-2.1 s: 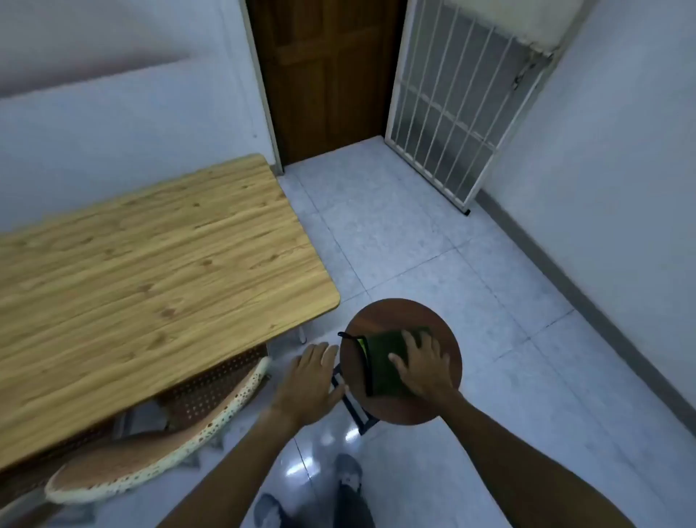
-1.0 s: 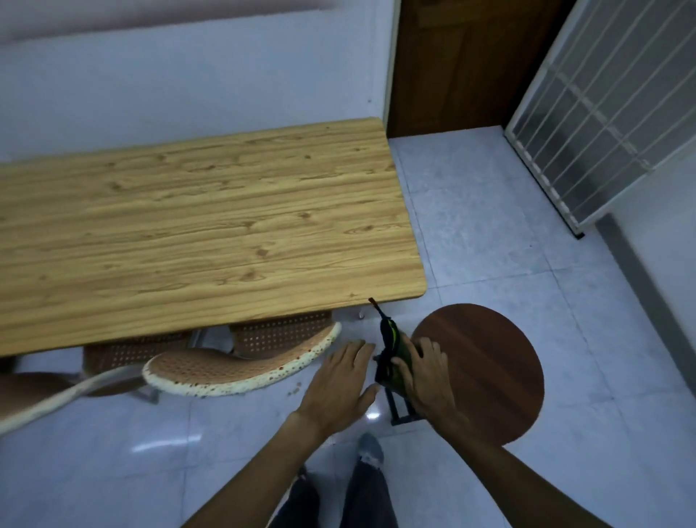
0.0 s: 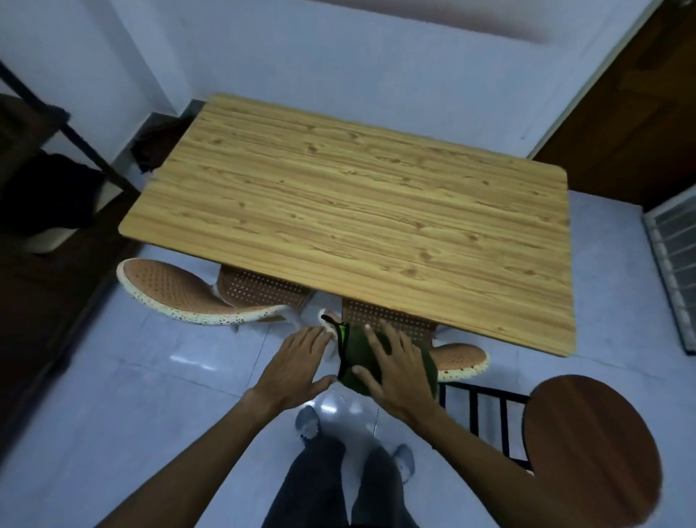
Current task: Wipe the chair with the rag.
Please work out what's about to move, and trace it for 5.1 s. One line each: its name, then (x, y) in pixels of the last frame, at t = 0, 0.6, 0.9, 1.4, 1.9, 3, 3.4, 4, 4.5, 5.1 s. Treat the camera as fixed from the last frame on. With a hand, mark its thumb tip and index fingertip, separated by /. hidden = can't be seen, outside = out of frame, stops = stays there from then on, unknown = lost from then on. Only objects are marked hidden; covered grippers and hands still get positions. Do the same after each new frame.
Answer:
dark green rag: (381, 357) (325, 315) (320, 315) (424, 369) (351, 341) (427, 369) (419, 365) (448, 361) (468, 350) (441, 363)
left hand: (338, 377)/(331, 336) (298, 344)/(298, 311) (285, 343)/(283, 312) (326, 372)/(323, 328) (308, 361)/(305, 316) (331, 395)/(343, 347) (350, 402)/(356, 355) (357, 397)/(372, 344) (361, 402)/(370, 344) (372, 361)/(369, 329)
right hand: (358, 362)/(369, 329) (312, 333)/(310, 310) (311, 331)/(309, 305) (445, 405)/(423, 368) (340, 358)/(340, 330) (419, 410)/(417, 369) (376, 379)/(394, 357) (434, 341)/(471, 353) (476, 335)/(493, 335) (422, 356)/(447, 346)

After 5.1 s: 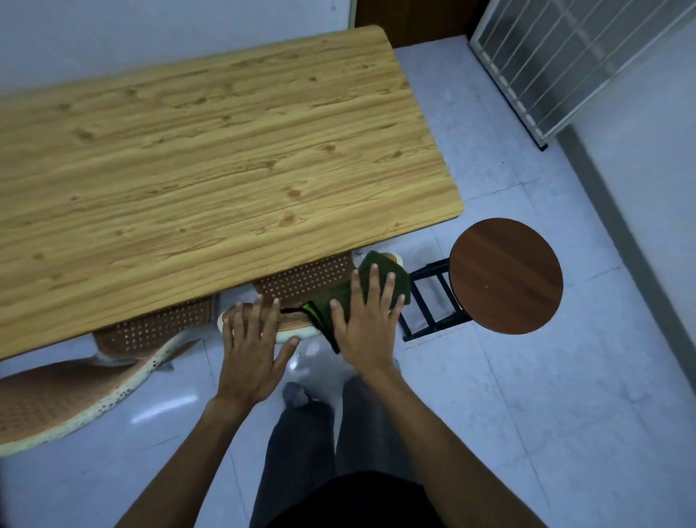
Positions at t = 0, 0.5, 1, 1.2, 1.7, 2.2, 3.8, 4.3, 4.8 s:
dark green rag: (359, 294) (373, 258) (335, 311) (364, 291) (381, 260) (328, 309) hidden (328, 311) (312, 298)
left hand: (293, 338)/(275, 306) (291, 335)/(268, 302) (291, 334)/(266, 308) (296, 333)/(268, 309) (294, 334)/(267, 309) (294, 331)/(260, 304) stops
right hand: (337, 301)/(356, 275) (372, 241)/(375, 248) (309, 340)/(330, 304) (345, 303)/(364, 272) (391, 250)/(387, 250) (314, 322)/(315, 305) unknown

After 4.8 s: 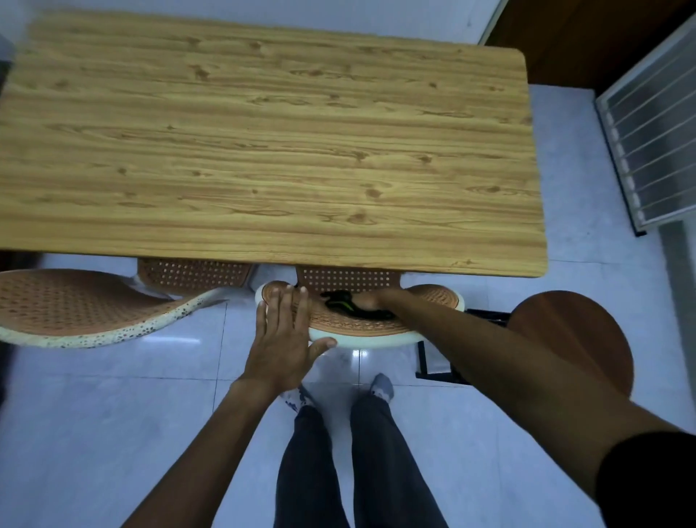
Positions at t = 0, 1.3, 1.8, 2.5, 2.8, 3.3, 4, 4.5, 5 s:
dark green rag: (353, 306) (377, 340) (312, 331) (25, 382) (20, 347) (12, 338) outside outside (72, 338)
left hand: (334, 334)/(301, 292) (362, 333)/(342, 304) (283, 332)/(277, 327) outside outside outside outside outside outside
right hand: (342, 294)/(351, 294) (368, 318)/(379, 286) (311, 286)/(326, 302) (14, 330)/(60, 323) (8, 305)/(53, 301) (12, 339)/(37, 297) outside outside (81, 365)/(59, 316)

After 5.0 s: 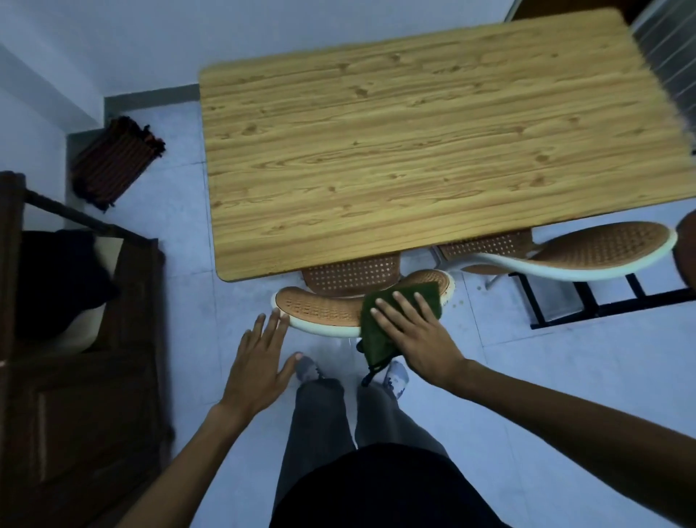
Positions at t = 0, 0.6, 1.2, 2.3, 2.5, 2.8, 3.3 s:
dark green rag: (394, 321) (318, 322) (304, 320) (439, 291) (441, 282) (447, 294) (427, 302)
left hand: (298, 351)/(282, 315) (290, 359)/(274, 310) (275, 363)/(257, 311) (347, 332)/(330, 305) (347, 332)/(328, 306) (349, 332)/(325, 310) (356, 326)/(328, 312)
right hand: (408, 341)/(378, 306) (300, 345)/(297, 306) (308, 350)/(290, 305) (439, 271)/(443, 261) (448, 260)/(435, 265) (430, 284)/(440, 272) (401, 297)/(417, 279)

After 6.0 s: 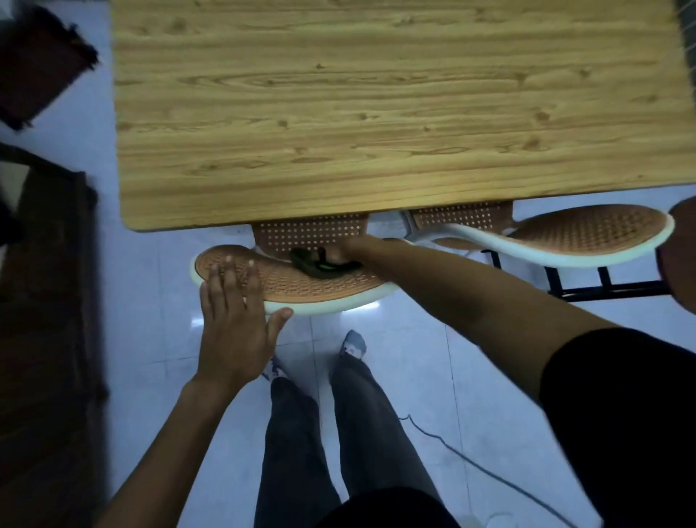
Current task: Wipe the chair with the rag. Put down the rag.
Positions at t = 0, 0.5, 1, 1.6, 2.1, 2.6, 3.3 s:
dark green rag: hidden hidden (291, 285) (339, 315) (621, 318) outside outside

